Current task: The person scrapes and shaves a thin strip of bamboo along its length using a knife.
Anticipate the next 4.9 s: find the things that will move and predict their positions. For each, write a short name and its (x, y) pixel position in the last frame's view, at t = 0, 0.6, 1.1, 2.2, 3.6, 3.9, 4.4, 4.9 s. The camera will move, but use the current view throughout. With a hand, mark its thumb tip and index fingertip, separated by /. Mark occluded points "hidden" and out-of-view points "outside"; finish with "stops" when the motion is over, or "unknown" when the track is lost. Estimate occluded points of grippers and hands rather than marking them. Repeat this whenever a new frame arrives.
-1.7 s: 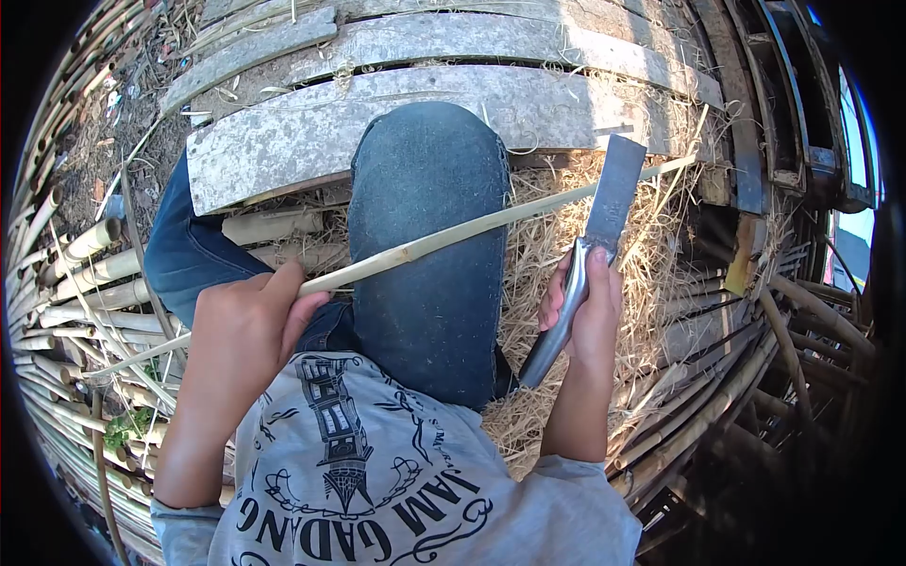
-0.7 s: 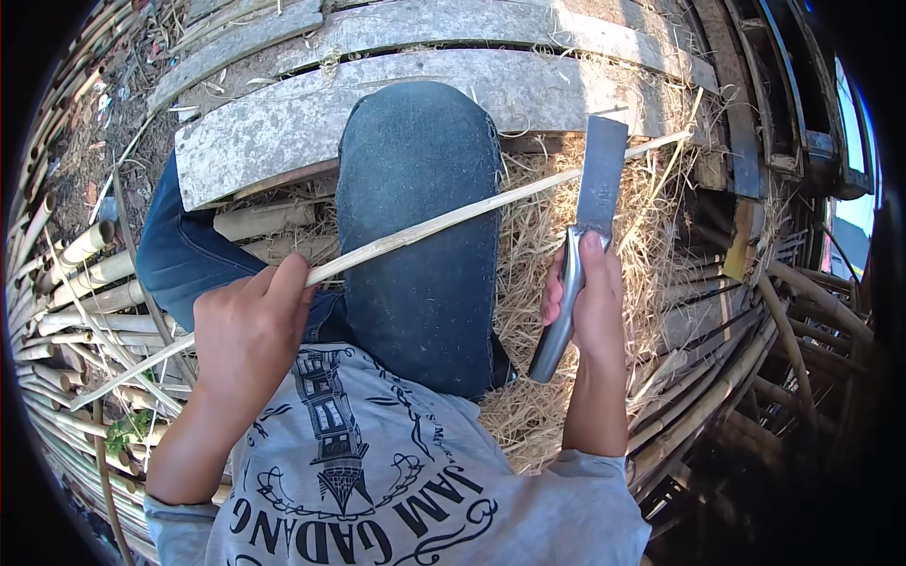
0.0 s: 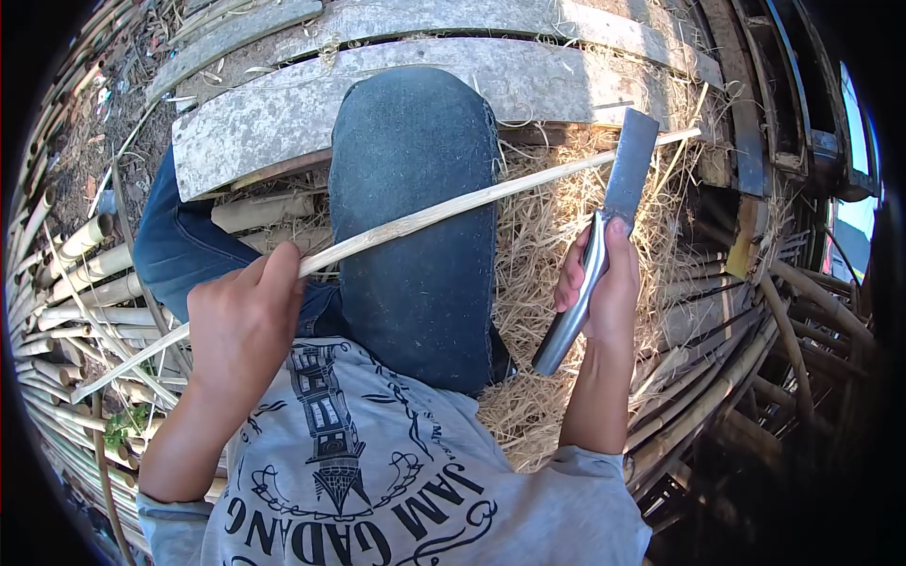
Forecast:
broad-bladed knife with metal handle: (609, 226) (608, 211) (568, 231) (503, 241) (588, 207) (574, 211) (589, 201) (596, 200)
left hand: (292, 277)/(283, 274) (302, 277)/(289, 277) (303, 276)/(290, 279) (309, 279)/(293, 283) (324, 279)/(300, 288) (322, 277)/(297, 286) (322, 281)/(299, 293) (323, 285)/(299, 296)
right hand: (623, 215)/(582, 240) (618, 205)/(575, 230) (576, 222)/(540, 257) (509, 241)/(481, 271) (589, 195)/(558, 230) (574, 198)/(544, 238) (592, 196)/(554, 225) (611, 191)/(562, 214)

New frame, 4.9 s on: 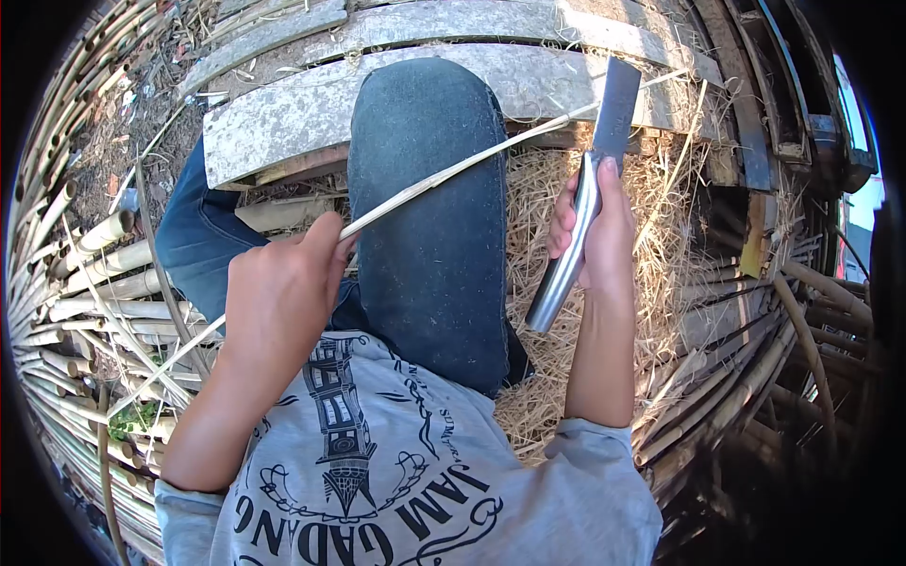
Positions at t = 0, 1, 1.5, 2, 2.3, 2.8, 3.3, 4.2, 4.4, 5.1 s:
thin bamboo strip: (411, 192) (396, 190) (387, 194) (395, 186) (399, 184) (418, 175) (412, 185) (405, 190) (345, 55) (495, 8)
broad-bladed knife with metal handle: (600, 170) (512, 220) (512, 221) (517, 216) (510, 221) (512, 224) (510, 226) (539, 216) (551, 208) (523, 132)
left hand: (345, 243)/(321, 252) (362, 217)/(338, 221) (380, 209)/(353, 212) (394, 202)/(358, 201) (390, 198)/(358, 203) (381, 209)/(344, 217) (310, 252)/(281, 292) (319, 242)/(288, 256) (214, 156)/(175, 193) (336, 129)/(331, 248)
right hand: (613, 160)/(570, 186) (518, 212)/(492, 254) (518, 211)/(488, 257) (529, 207)/(496, 254) (509, 218)/(485, 265) (521, 218)/(485, 254) (517, 220)/(485, 257) (522, 219)/(498, 244) (532, 209)/(516, 224) (411, 190)/(445, 104)

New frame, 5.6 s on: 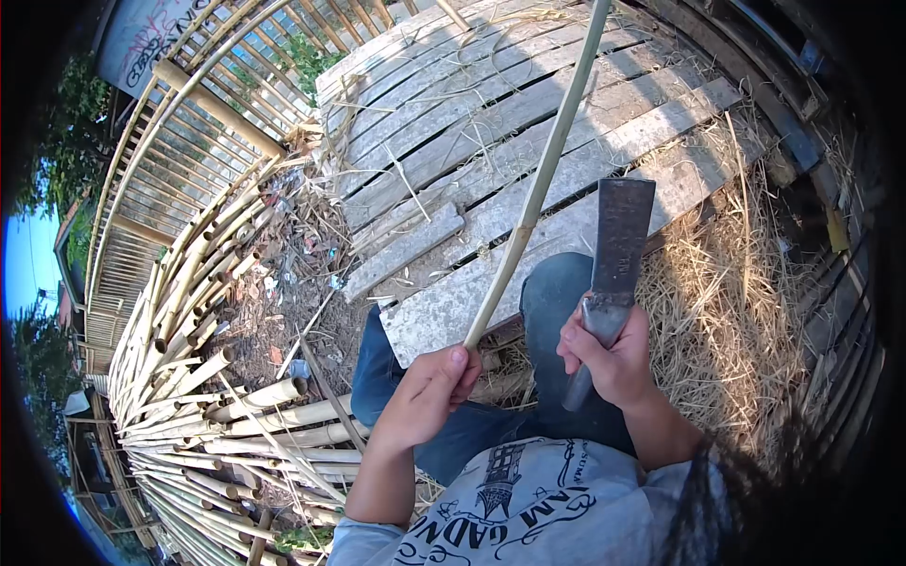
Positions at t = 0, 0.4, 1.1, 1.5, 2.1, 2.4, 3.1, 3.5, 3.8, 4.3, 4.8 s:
thin bamboo strip: (528, 219) (602, 282) (622, 277) (638, 275) (634, 271) (626, 292) (633, 276) (636, 267) (624, 248) (613, 251) (611, 260)
broad-bladed knife with metal handle: (609, 294) (690, 259) (642, 299) (641, 307) (647, 298) (693, 217) (670, 196) (666, 247) (637, 291) (638, 279) (644, 270)
left hand: (458, 345)/(469, 386) (514, 380)/(501, 409) (546, 401)/(530, 421) (555, 383)/(539, 418) (557, 385)/(545, 419) (544, 400)/(532, 434) unknown
right hand: (565, 329)/(572, 323) (669, 276)/(676, 269) (643, 318)/(657, 293) (644, 318)/(655, 296) (650, 291)/(660, 285) (691, 231)/(702, 230) (662, 205)/(670, 203) (658, 249)/(664, 249) (642, 298)/(654, 287) (638, 285)/(655, 268) (642, 257)/(661, 255)

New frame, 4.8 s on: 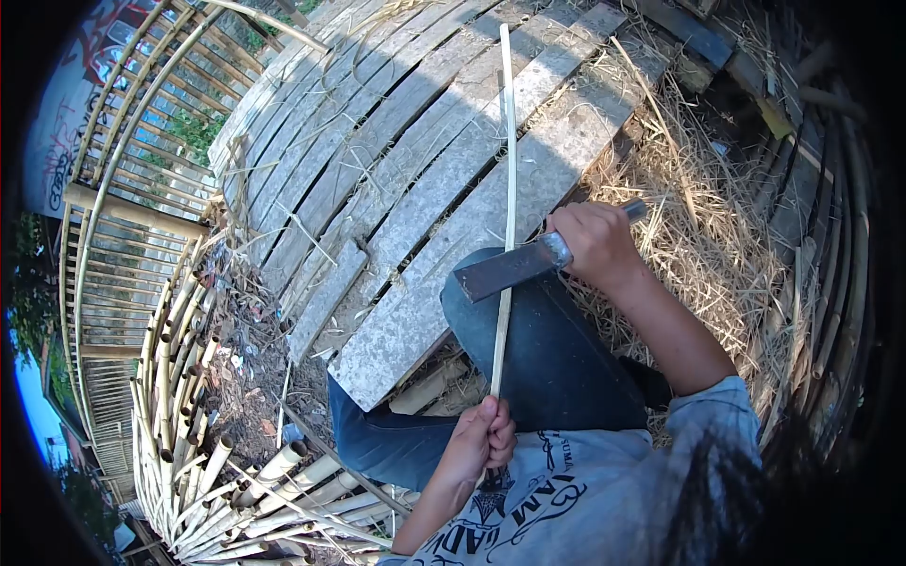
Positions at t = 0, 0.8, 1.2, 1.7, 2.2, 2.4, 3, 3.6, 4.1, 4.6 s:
thin bamboo strip: (508, 255) (527, 257) (518, 287) (516, 285) (521, 258) (519, 270) (519, 258) (522, 264) (537, 255) (540, 265)
broad-bladed knife with metal handle: (551, 252) (557, 270) (556, 249) (559, 208) (548, 280) (571, 264) (646, 257) (553, 231) (558, 264) (565, 307)
left hand: (484, 391)/(491, 430) (495, 409)/(495, 443) (496, 410)/(497, 445) (495, 412)/(498, 445) (488, 411)/(488, 447) (485, 412)/(487, 446) (484, 409)/(487, 443) (487, 415)/(486, 448) (487, 424)/(487, 456) (485, 429)/(486, 460)
right hand: (544, 238)/(565, 228) (558, 254)/(568, 251) (553, 224)/(566, 229) (561, 193)/(573, 190) (565, 284)/(560, 262) (578, 280)/(582, 267) (608, 303)/(614, 301) (609, 250)/(622, 242) (610, 246)/(617, 236) (608, 257)/(613, 248)

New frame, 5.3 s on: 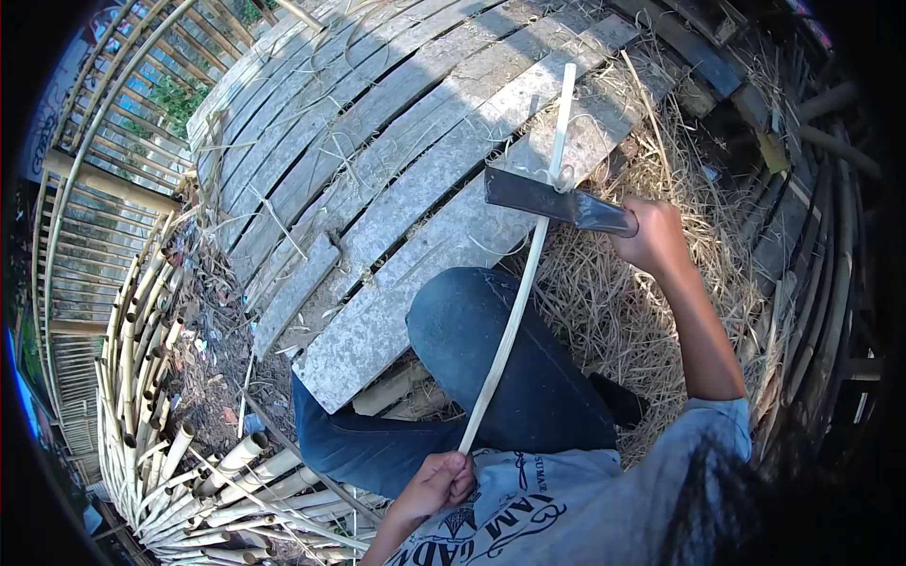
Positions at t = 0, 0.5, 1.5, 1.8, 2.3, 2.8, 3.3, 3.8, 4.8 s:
thin bamboo strip: (525, 289) (521, 291) (525, 285) (505, 286) (528, 280) (513, 287) (500, 286) (514, 303) (514, 302)
broad-bladed knife with metal handle: (573, 208) (587, 187) (566, 196) (579, 225) (638, 101) (563, 254) (508, 325) (519, 345) (538, 322)
right hand: (617, 231)/(626, 227) (613, 210)/(623, 214) (604, 179)/(609, 171) (615, 187)/(623, 180) (635, 135)/(640, 133) (561, 297)/(582, 293) (538, 351)/(567, 330) (549, 369)/(596, 336) (566, 342)/(615, 304)

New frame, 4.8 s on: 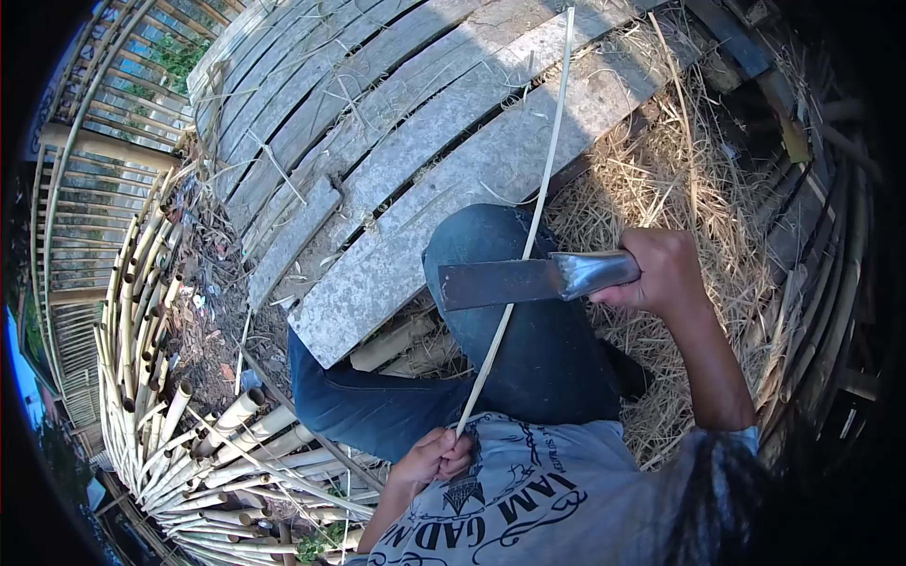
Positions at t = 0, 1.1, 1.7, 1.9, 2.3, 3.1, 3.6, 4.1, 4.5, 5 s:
thin bamboo strip: (527, 255) (530, 257) (534, 260) (535, 265) (529, 254) (536, 256) (526, 275) (527, 289) (505, 332) (513, 315)
broad-bladed knife with metal handle: (555, 276) (614, 135) (599, 163) (620, 122) (674, 67) (583, 256) (569, 276) (703, 183) (631, 157) (568, 279)
left hand: (445, 428)/(446, 458) (447, 432)/(448, 461) (444, 433)/(443, 461) (444, 434)/(443, 461) (445, 441)/(445, 467) (464, 437)/(459, 454) (451, 437)/(440, 442) (447, 443)/(436, 450) (439, 451)/(425, 456) (449, 450)/(440, 457)
right hand: (585, 301)/(638, 264) (627, 171)/(653, 189) (611, 214)/(648, 209) (633, 154)/(659, 159) (676, 82)/(687, 127) (598, 291)/(632, 283) (585, 311)/(631, 282) (701, 224)/(707, 251) (638, 208)/(658, 231) (578, 308)/(618, 277)

